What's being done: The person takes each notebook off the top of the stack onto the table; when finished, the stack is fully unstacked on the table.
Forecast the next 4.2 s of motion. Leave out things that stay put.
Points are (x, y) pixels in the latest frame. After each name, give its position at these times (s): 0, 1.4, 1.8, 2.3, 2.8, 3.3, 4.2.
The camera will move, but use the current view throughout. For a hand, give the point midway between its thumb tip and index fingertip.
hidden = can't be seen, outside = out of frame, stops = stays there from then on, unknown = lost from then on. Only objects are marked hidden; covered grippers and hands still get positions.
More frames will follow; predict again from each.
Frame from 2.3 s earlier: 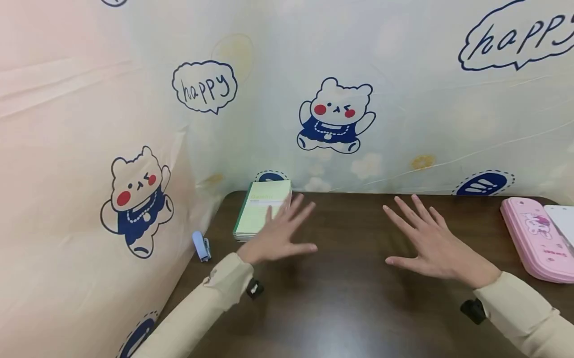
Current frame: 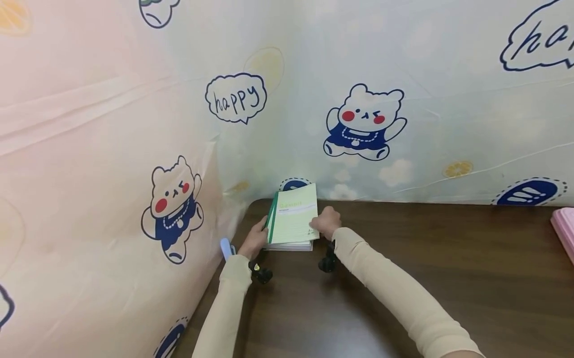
green notebook: (293, 214) (335, 223) (327, 227) (319, 229) stops
green notebook: hidden (292, 217) (292, 217) (292, 217) (291, 217) (294, 217) (352, 208)
right hand: (306, 223) (351, 227) (352, 239) (305, 223) (296, 226) (302, 223) (361, 220)

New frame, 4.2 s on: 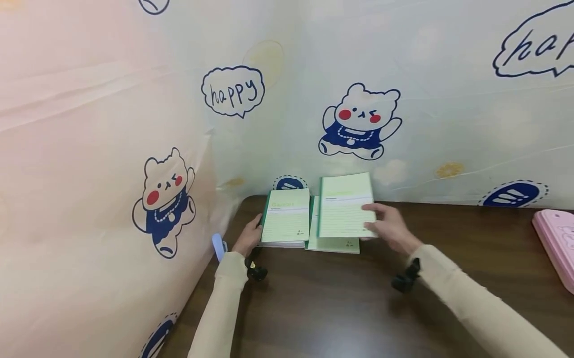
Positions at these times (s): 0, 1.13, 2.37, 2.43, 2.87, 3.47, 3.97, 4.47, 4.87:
green notebook: (346, 206) (388, 230) stops
green notebook: (286, 216) (286, 216) (286, 214) (288, 214) (321, 206) (466, 231) (460, 235) (454, 234) (461, 230)
right hand: (355, 219) (375, 230) (296, 216) (298, 216) (332, 211) (483, 240) (474, 250) (430, 228) (302, 218)

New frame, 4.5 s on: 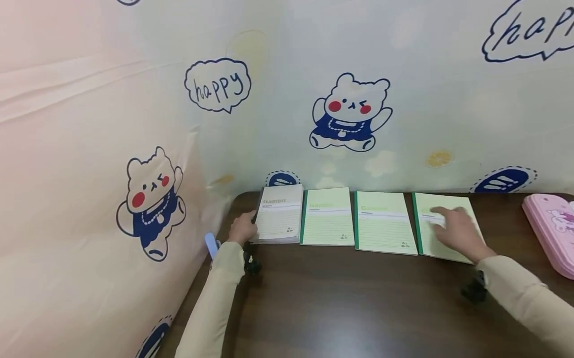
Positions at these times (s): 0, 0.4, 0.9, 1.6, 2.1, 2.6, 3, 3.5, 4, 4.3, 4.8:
gray Gambit notebook: (279, 213) (279, 213) (279, 212) (282, 212) (281, 207) (387, 214) (491, 313) (485, 315) (478, 314) (477, 306) (477, 306)
right hand: (423, 219) (295, 214) (283, 216) (289, 211) (289, 204) (397, 215) (508, 316) (495, 323) (476, 307) (367, 242) (280, 223)

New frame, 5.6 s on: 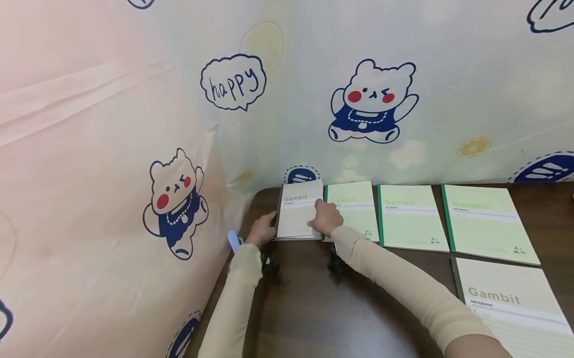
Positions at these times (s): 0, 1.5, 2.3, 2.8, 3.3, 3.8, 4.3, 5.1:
gray Gambit notebook: (300, 209) (433, 302) (427, 302) (422, 302) (420, 308) stops
gray Gambit notebook: hidden (299, 209) (299, 209) (299, 209) (299, 209) (300, 209) (318, 211) (344, 289)
right hand: (303, 215) (443, 317) (422, 318) (416, 316) (314, 227) (302, 218) (321, 213) (350, 297)

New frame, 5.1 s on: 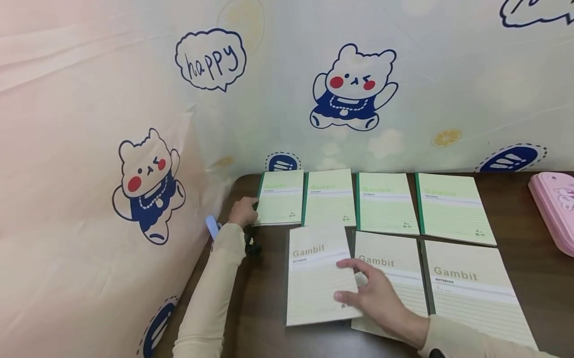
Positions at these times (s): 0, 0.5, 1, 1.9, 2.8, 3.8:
green notebook: (280, 197) (280, 197) (280, 197) (280, 197) (286, 194) (258, 258)
left hand: (247, 206) (247, 207) (246, 208) (246, 208) (249, 198) (208, 265)
right hand: (327, 281) (323, 289) (320, 292) (286, 210) stops

